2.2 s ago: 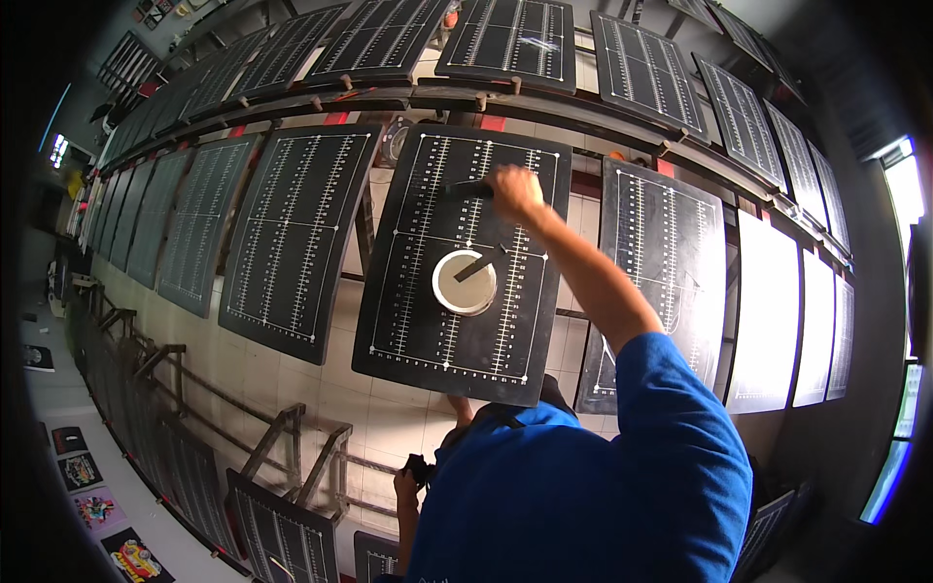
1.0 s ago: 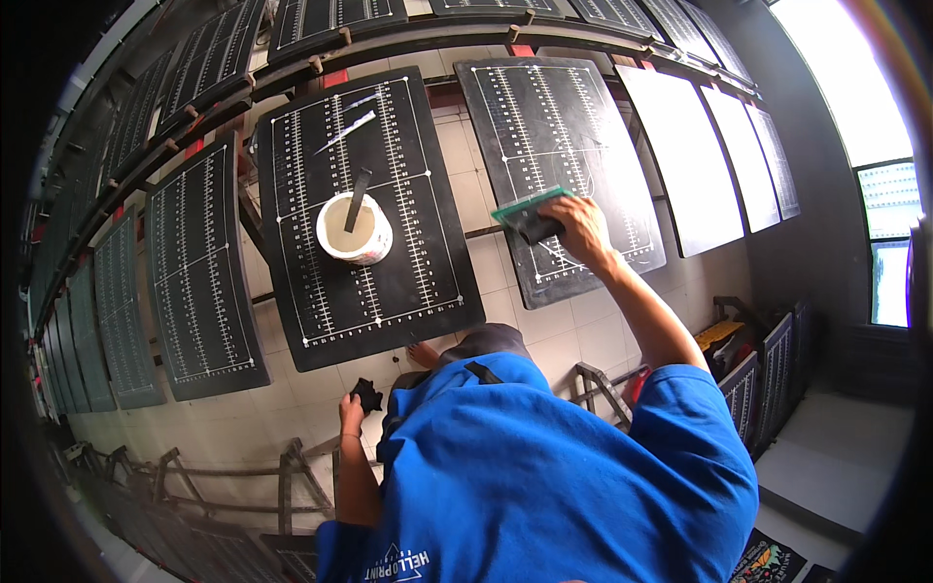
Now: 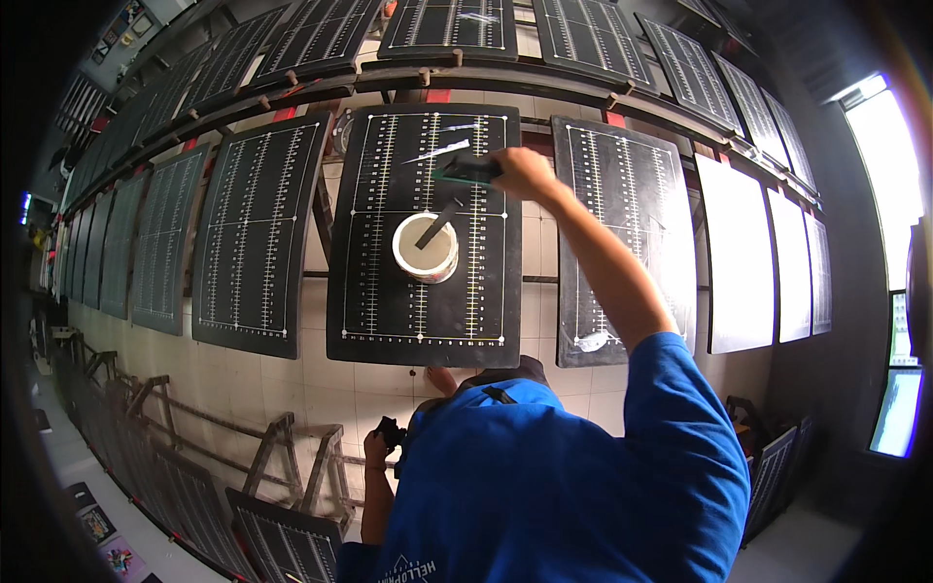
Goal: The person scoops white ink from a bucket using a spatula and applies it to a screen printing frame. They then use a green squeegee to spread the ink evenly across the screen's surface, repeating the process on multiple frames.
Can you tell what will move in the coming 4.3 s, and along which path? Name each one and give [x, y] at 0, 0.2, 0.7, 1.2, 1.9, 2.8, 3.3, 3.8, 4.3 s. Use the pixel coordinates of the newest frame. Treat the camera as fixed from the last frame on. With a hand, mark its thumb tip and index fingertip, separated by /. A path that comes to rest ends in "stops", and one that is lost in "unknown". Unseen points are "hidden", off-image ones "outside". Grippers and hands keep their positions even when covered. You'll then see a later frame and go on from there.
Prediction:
black squeegee with green blade: [466, 172] [475, 204] [484, 174] [617, 288] [664, 268] [662, 201] [670, 281] [591, 310] [569, 203]
dark cloth rag: [389, 433] [399, 433] [379, 410] [357, 424] [393, 416] [443, 443] [416, 409] [373, 377] [369, 401]
left hand: [382, 430]/[385, 429] [392, 432]/[394, 431] [369, 411]/[375, 413] [354, 422]/[354, 424] [391, 414]/[391, 416] [439, 439]/[440, 440] [409, 402]/[412, 403] [367, 369]/[370, 367] [362, 398]/[365, 399]
right hand: [500, 179]/[499, 173] [490, 218]/[484, 209] [513, 178]/[510, 171] [626, 297]/[628, 297] [675, 272]/[683, 264] [678, 212]/[675, 200] [680, 304]/[682, 285] [602, 336]/[611, 323] [581, 211]/[577, 212]

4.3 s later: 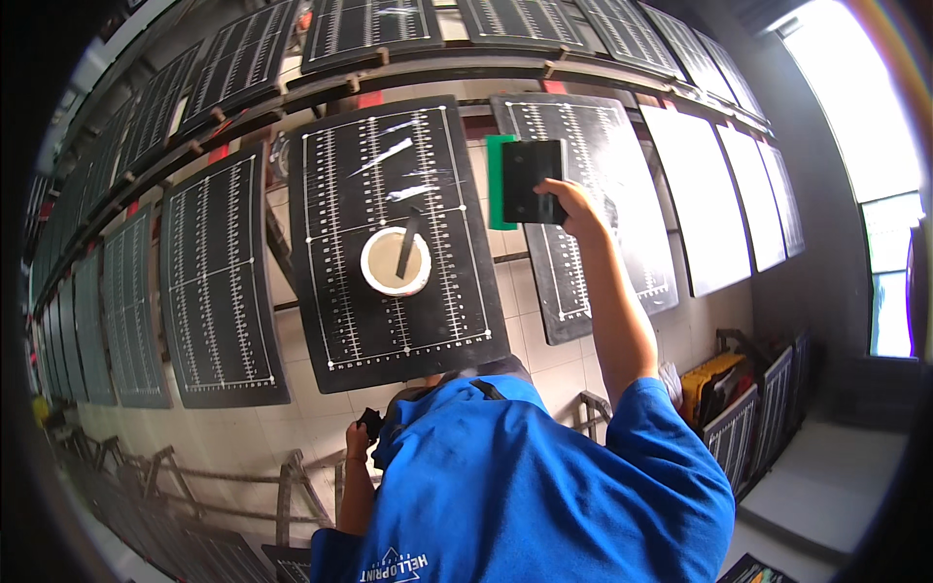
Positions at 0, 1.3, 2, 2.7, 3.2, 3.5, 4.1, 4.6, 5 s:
black squeegee with green blade: [525, 182] [453, 329] [344, 339] [349, 336] [557, 333] [594, 321] [574, 136] [621, 290] [573, 123]
dark cloth rag: [370, 423] [368, 435] [368, 424] [367, 437] [369, 402] [379, 394] [442, 424] [462, 405] [459, 427]
left hand: [363, 421]/[366, 421] [359, 434]/[363, 434] [358, 425]/[357, 424] [366, 431]/[370, 426] [363, 396]/[364, 396] [368, 381]/[368, 375] [438, 423]/[439, 426] [453, 404]/[453, 406] [451, 429]/[452, 431]
right hand: [538, 189]/[535, 189] [485, 349]/[463, 329] [364, 342]/[375, 323] [377, 336]/[358, 322] [574, 360]/[571, 339] [612, 340]/[606, 320] [599, 140]/[590, 135] [643, 295]/[630, 278] [596, 126]/[587, 119]

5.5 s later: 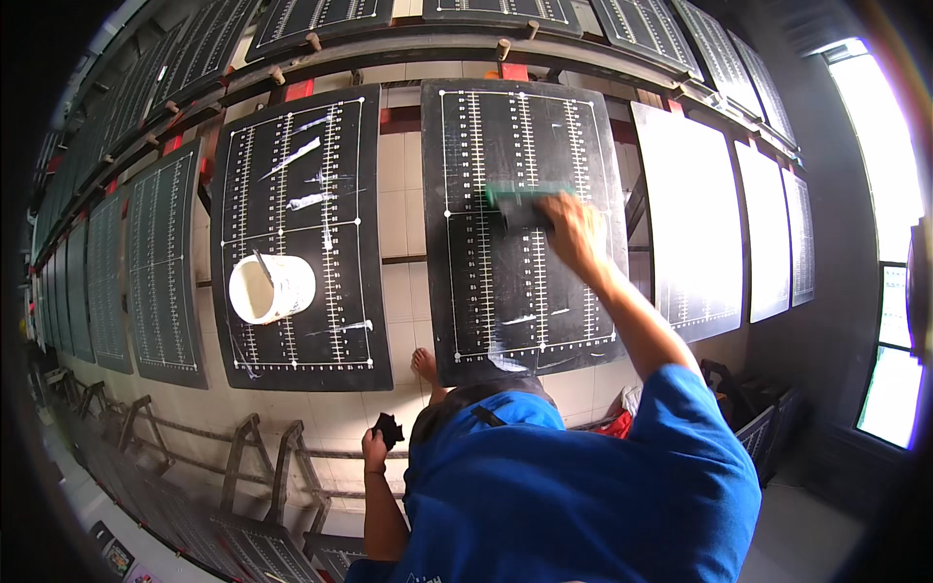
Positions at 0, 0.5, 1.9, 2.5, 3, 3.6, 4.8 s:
black squeegee with green blade: [525, 206] [477, 97] [559, 86] [512, 319] [570, 127] [587, 321] [326, 373]
dark cloth rag: [388, 430] [382, 418] [381, 423] [391, 436] [357, 435] [351, 379] [333, 383]
left hand: [378, 429]/[381, 428] [374, 414]/[376, 412] [372, 424]/[377, 423] [382, 435]/[386, 432] [347, 433]/[352, 434] [344, 365]/[344, 356] [326, 381]/[332, 380]
right hand: [553, 217]/[540, 203] [502, 105]/[492, 97] [563, 99]/[569, 104] [543, 316]/[524, 303] [600, 141]/[587, 125] [588, 354]/[596, 335] [355, 396]/[339, 374]

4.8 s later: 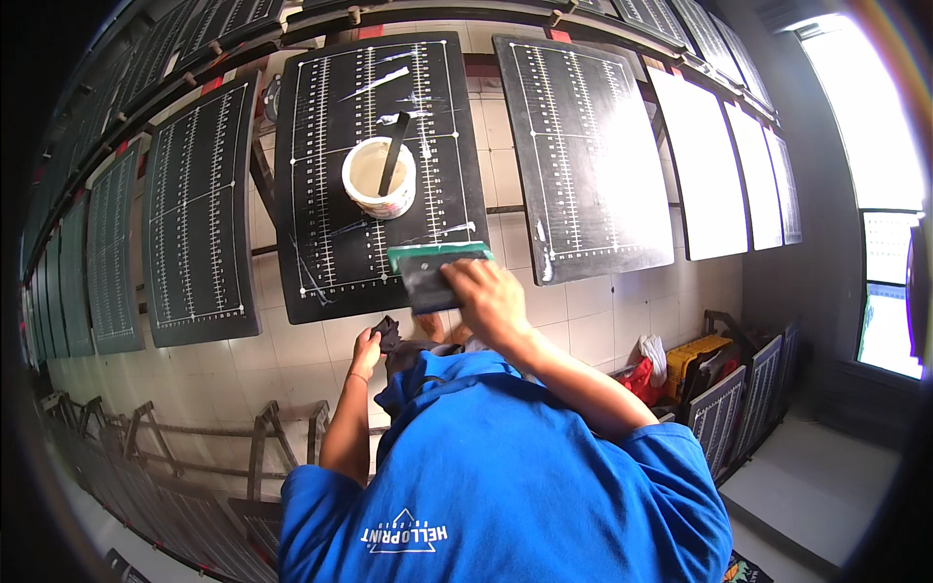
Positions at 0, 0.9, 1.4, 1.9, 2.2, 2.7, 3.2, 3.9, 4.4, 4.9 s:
black squeegee with green blade: [434, 274] [570, 136] [549, 222] [561, 260] [612, 244] [552, 231] [662, 236] [624, 187] [593, 99] [628, 229]
dark cloth rag: [386, 334] [411, 327] [514, 321] [536, 289] [547, 288] [578, 310] [606, 282] [604, 284] [637, 288] [634, 285]
left hand: [379, 331]/[384, 331] [402, 325]/[404, 324] [509, 328]/[506, 320] [536, 301]/[534, 291] [547, 299]/[543, 292] [574, 318]/[572, 310] [599, 289]/[599, 280] [600, 290]/[598, 280] [634, 294]/[629, 282] [636, 291]/[614, 290]
right hand: [467, 296]/[452, 271] [590, 153]/[584, 136] [580, 225]/[564, 211] [578, 243]/[564, 249] [629, 225]/[620, 235] [569, 211]/[558, 221] [676, 223]/[666, 229] [645, 181]/[632, 179] [616, 103]/[608, 96] [639, 212]/[627, 216]

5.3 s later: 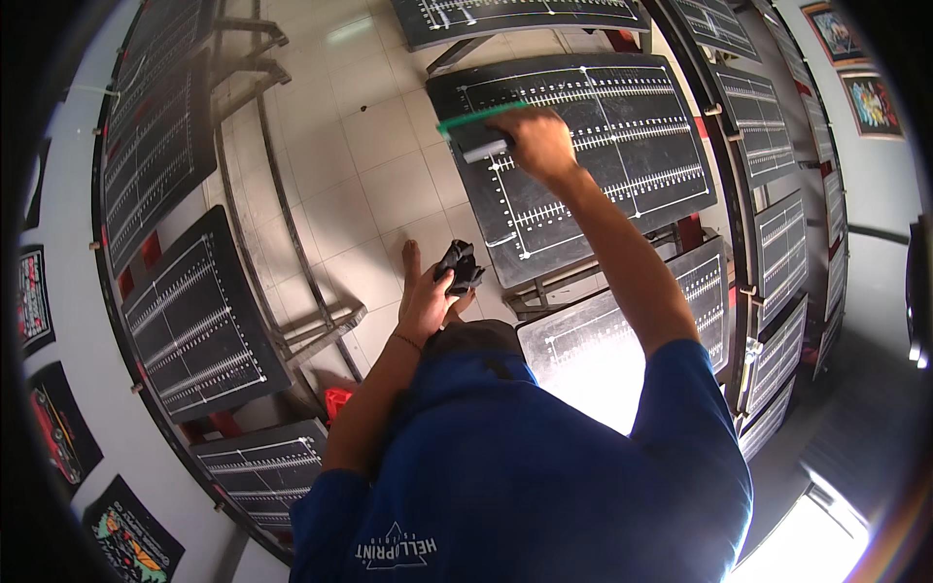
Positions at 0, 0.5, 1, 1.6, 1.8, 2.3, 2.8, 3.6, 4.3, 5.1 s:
black squeegee with green blade: [481, 133] [542, 287] [641, 259] [629, 322] [620, 306] [629, 266] [690, 360] [526, 460] [471, 382] [534, 295]
dark cloth rag: [459, 267] [484, 285] [495, 291] [436, 83] [446, 124] [520, 306] [668, 193] [702, 214] [686, 140] [660, 68]
left hand: [456, 276]/[438, 244] [479, 276]/[494, 272] [482, 283]/[492, 277] [430, 96]/[426, 95] [445, 140]/[444, 141] [503, 317]/[504, 308] [647, 189]/[657, 179] [676, 221]/[673, 218] [468, 288]/[468, 284] [642, 66]/[651, 68]
right hand: [511, 139]/[492, 124] [573, 302]/[556, 287] [640, 295]/[643, 277] [620, 354]/[631, 334] [613, 341]/[620, 321] [622, 300]/[625, 294] [679, 380]/[684, 366] [505, 466]/[510, 462] [445, 388]/[469, 393] [502, 305]/[521, 321]

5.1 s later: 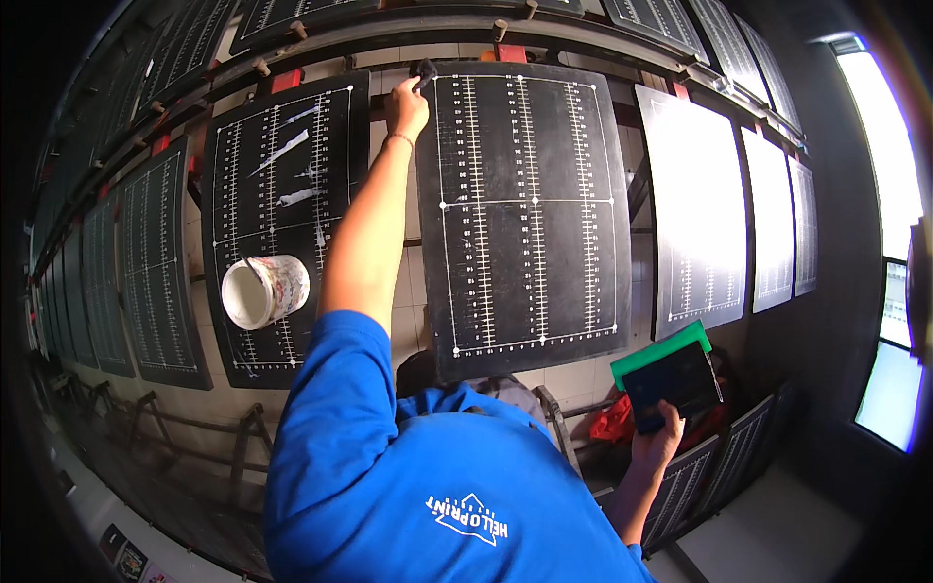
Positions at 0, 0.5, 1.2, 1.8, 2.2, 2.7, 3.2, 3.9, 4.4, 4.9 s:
black squeegee with green blade: [668, 376] [640, 358] [659, 395] [330, 371] [308, 358] stops
dark cloth rag: [423, 71] [436, 296] [505, 395] [193, 358] [165, 328] [162, 336] stops
white ink bucket: [265, 290] [265, 290] [265, 290] [265, 290] [265, 290] [265, 290] [265, 290] [265, 290] [283, 261] [283, 264]
flat black spatula: hidden hidden hidden [255, 273] [255, 273] [255, 273] [255, 273] [277, 250] [307, 239] [284, 256]
left hand: [414, 90]/[415, 79] [426, 320]/[429, 297] [488, 392]/[490, 378] [181, 357]/[180, 351] [179, 338]/[165, 323] [209, 354]/[196, 333] unknown
right hand: [665, 401]/[672, 382] [640, 386]/[648, 363] [656, 412]/[658, 394] [364, 401]/[347, 380] [330, 391]/[308, 364] [333, 396]/[316, 363] [326, 349]/[327, 316] [299, 225]/[314, 219] [332, 218]/[341, 214] [320, 248]/[328, 234]

